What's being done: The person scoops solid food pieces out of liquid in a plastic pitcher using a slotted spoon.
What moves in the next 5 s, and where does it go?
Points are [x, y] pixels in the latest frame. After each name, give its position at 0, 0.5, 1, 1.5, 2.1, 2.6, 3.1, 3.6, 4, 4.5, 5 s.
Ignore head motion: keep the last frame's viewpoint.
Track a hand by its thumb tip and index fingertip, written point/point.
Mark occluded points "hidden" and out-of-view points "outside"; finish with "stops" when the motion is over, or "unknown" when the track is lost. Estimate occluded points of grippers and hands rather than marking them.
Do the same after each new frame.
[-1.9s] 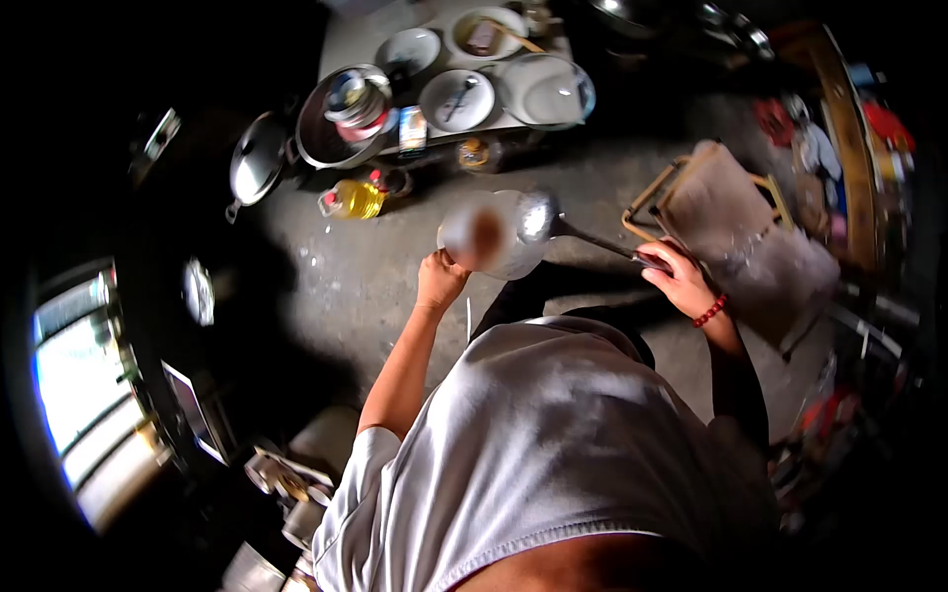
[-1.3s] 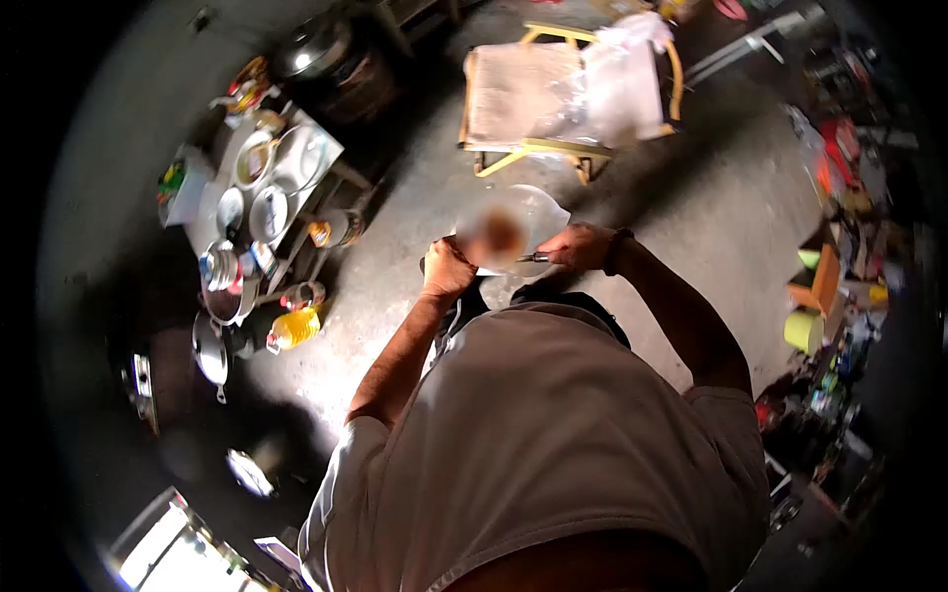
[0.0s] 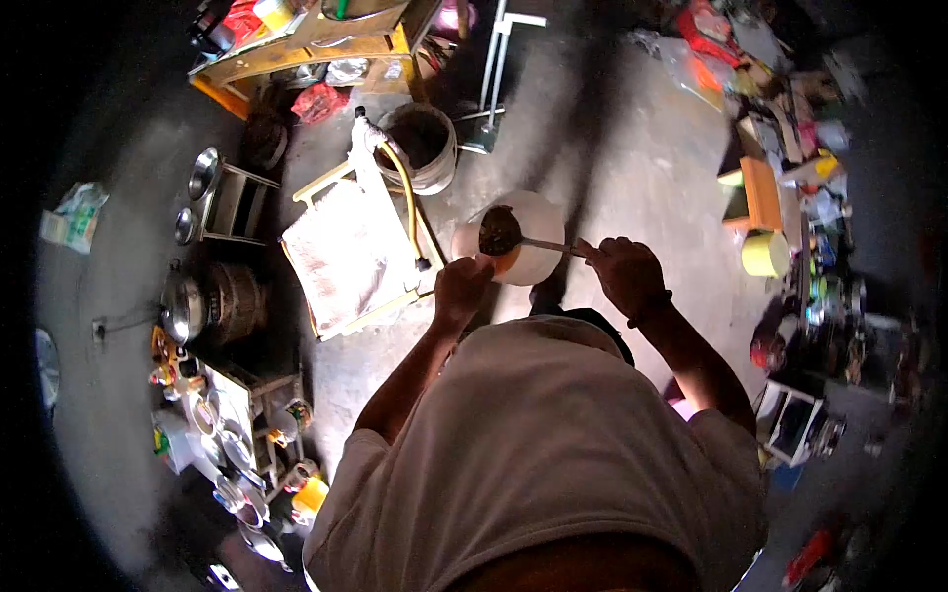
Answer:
translucent plastic pitcher: [518, 240] [549, 192] [490, 132] [472, 90] [488, 79] [478, 95] [456, 144] [464, 136] [470, 118] [480, 103] [481, 102]
metal slotted spoon: [539, 243] [567, 190] [525, 114] [496, 65] [510, 52] [494, 63] [463, 55] [421, 51] [497, 54] [511, 107] [497, 105]
left hand: [492, 264]/[479, 275] [531, 214]/[520, 236] [478, 156]/[485, 180] [468, 109]/[473, 133] [497, 100]/[510, 121] [485, 116]/[498, 139] [469, 169]/[489, 181] [482, 163]/[504, 174] [483, 141]/[502, 160] [489, 123]/[505, 145] [497, 118]/[510, 145]
right hand: [597, 259]/[584, 242] [609, 181]/[598, 173] [582, 94]/[573, 88] [544, 41]/[529, 34] [539, 21]/[525, 16] [530, 34]/[516, 29] [501, 26]/[488, 23] [454, 34]/[451, 47] [513, 6]/[501, 15] [512, 83]/[510, 91] [506, 81]/[503, 81]

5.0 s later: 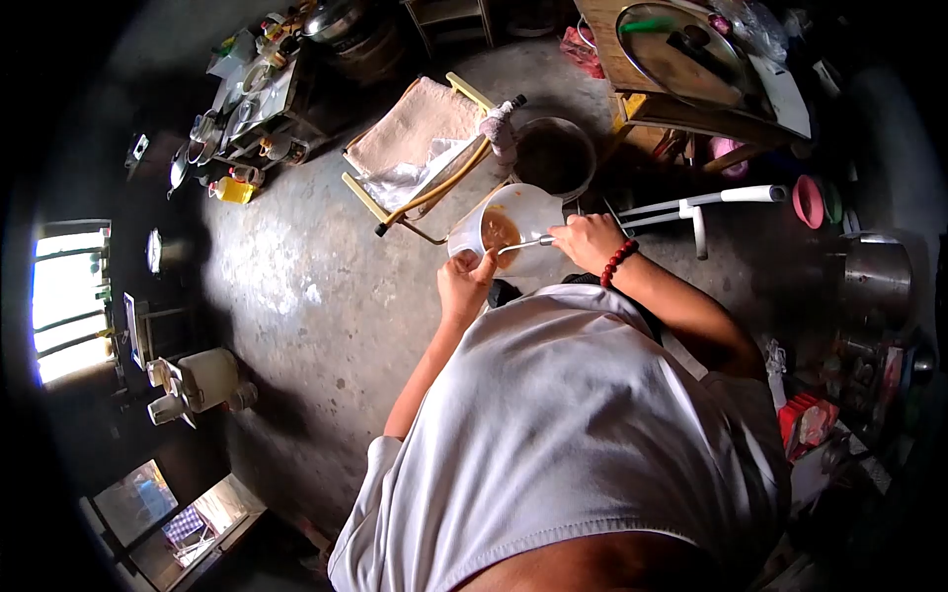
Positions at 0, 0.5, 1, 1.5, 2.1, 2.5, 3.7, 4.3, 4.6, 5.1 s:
translucent plastic pitcher: [514, 228] [526, 226] [532, 231] [527, 229] [519, 223] [509, 220] [488, 216] [473, 221] [475, 221] [494, 222]
metal slotted spoon: [524, 244] [533, 237] [547, 235] [559, 235] [561, 229] [555, 231] [568, 199] [580, 141] [589, 138] [529, 248]
left hand: [494, 252]/[475, 274] [499, 246]/[480, 267] [508, 254]/[488, 275] [504, 247]/[490, 268] [490, 239]/[484, 260] [480, 237]/[476, 260] [463, 231]/[462, 256] [445, 241]/[447, 266] [447, 245]/[447, 270] [465, 247]/[455, 270]
right hand: [558, 243]/[561, 239] [570, 242]/[570, 234] [587, 240]/[588, 229] [612, 244]/[609, 231] [621, 243]/[614, 227] [620, 244]/[618, 227] [637, 218]/[637, 200] [620, 164]/[609, 175] [645, 169]/[637, 175] [577, 237]/[573, 237]

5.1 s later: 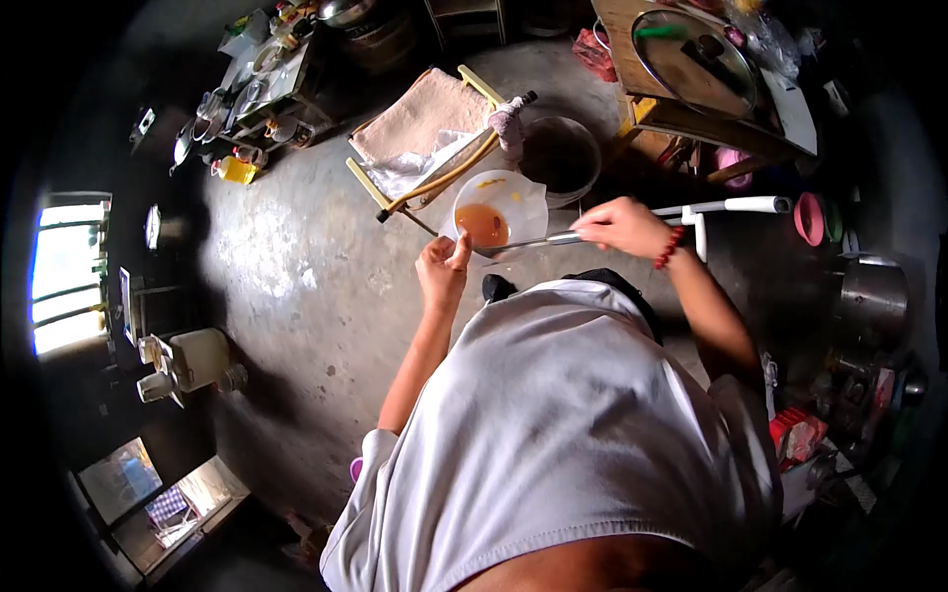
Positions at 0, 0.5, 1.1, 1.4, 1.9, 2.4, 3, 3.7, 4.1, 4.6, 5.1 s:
translucent plastic pitcher: [499, 213] [506, 226] [511, 220] [515, 219] [515, 220] [514, 216] [508, 194] [494, 204] [497, 210] [506, 225] [515, 222]
metal slotted spoon: [533, 241] [521, 253] [521, 237] [530, 235] [543, 232] [551, 223] [602, 155] [604, 128] [564, 220] [527, 254] [526, 237]
left hand: [468, 236]/[456, 259] [474, 244]/[465, 267] [479, 240]/[469, 262] [483, 239]/[474, 256] [482, 234]/[473, 256] [484, 231]/[474, 252] [482, 202]/[474, 233] [460, 224]/[454, 254] [464, 232]/[456, 257] [475, 243]/[464, 267] [483, 244]/[471, 268]
right hand: [582, 233]/[577, 232] [547, 249]/[554, 250] [555, 240]/[554, 228] [571, 240]/[570, 227] [597, 242]/[594, 224] [613, 231]/[611, 214] [660, 178]/[664, 161] [654, 156]/[650, 161] [648, 206]/[640, 203] [555, 247]/[554, 239] [565, 241]/[568, 235]

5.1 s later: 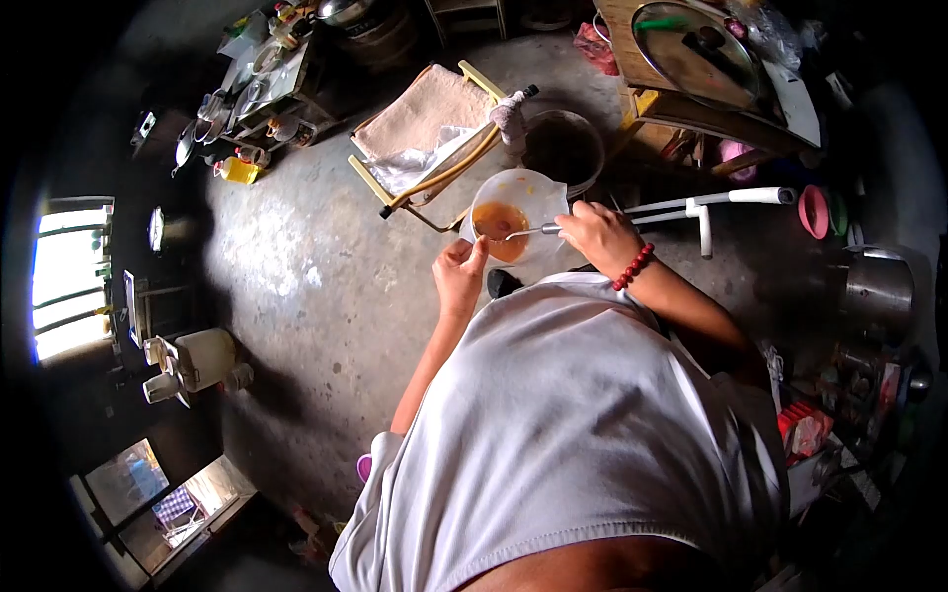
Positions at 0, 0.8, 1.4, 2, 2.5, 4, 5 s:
translucent plastic pitcher: [517, 216] [522, 217] [528, 223] [516, 222] [508, 223] [532, 180] [502, 196]
metal slotted spoon: [529, 231] [555, 240] [542, 241] [525, 242] [533, 239] [597, 151] [594, 145]
left hand: [486, 238]/[474, 262] [486, 236]/[476, 254] [496, 241]/[483, 263] [480, 242]/[472, 268] [470, 240]/[466, 265] [507, 180]/[497, 208] [470, 212]/[471, 240]
right hand: [567, 234]/[571, 228] [597, 242]/[592, 229] [560, 242]/[565, 237] [554, 249]/[555, 247] [571, 251]/[567, 236] [662, 148]/[663, 137] [611, 165]/[597, 171]

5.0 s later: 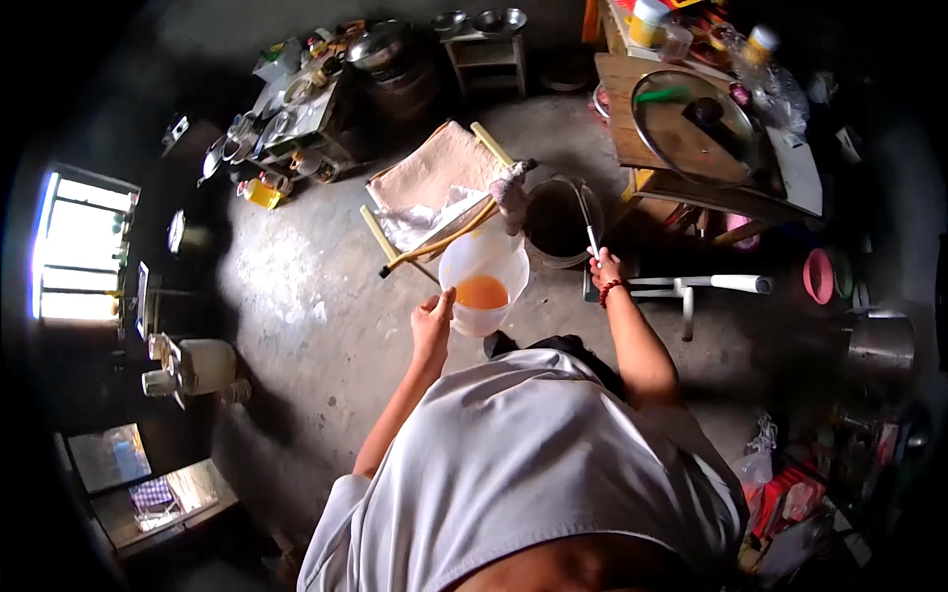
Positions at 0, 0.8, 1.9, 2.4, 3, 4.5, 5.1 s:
translucent plastic pitcher: [483, 277] [487, 288] [490, 306] [489, 306] [491, 302] [492, 297] [484, 296]
metal slotted spoon: [587, 222] [568, 288] [502, 332] [498, 323] [501, 326] [476, 326] [480, 330]
left hand: [452, 290]/[451, 315] [452, 301]/[444, 322] [458, 322]/[444, 339] [455, 322]/[443, 340] [454, 318]/[445, 333] [453, 309]/[445, 325] [445, 307]/[439, 326]
right hand: [601, 243]/[588, 248] [653, 307]/[645, 293] [530, 332]/[532, 321] [529, 333]/[533, 319] [538, 346]/[536, 329] [487, 348]/[495, 346] [512, 357]/[509, 341]

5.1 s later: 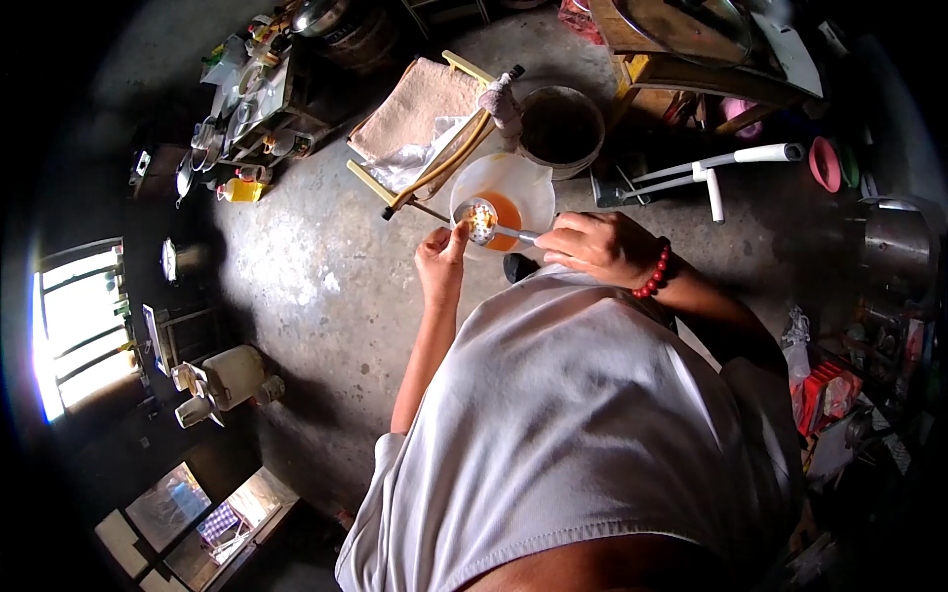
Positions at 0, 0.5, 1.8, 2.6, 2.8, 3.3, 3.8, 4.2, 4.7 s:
translucent plastic pitcher: [502, 204] [496, 199] [487, 182] [500, 190] [504, 195] [502, 201] [500, 199] [504, 201] [509, 208]
metal slotted spoon: [511, 232] [537, 214] [593, 96] [557, 198] [529, 214] [526, 220] [519, 213] [525, 220] [538, 229]
left hand: [463, 224]/[459, 248] [458, 216]/[459, 243] [451, 206]/[457, 235] [466, 218]/[464, 240] [470, 222]/[466, 245] [472, 233]/[465, 256] stops
right hand: [553, 256]/[547, 237] [587, 236]/[587, 215] [643, 120]/[641, 131] [610, 153]/[616, 160] [553, 182]/[553, 190] [551, 195]/[553, 200] [550, 213]/[546, 210] [562, 233]/[560, 220] [568, 261]/[558, 249]

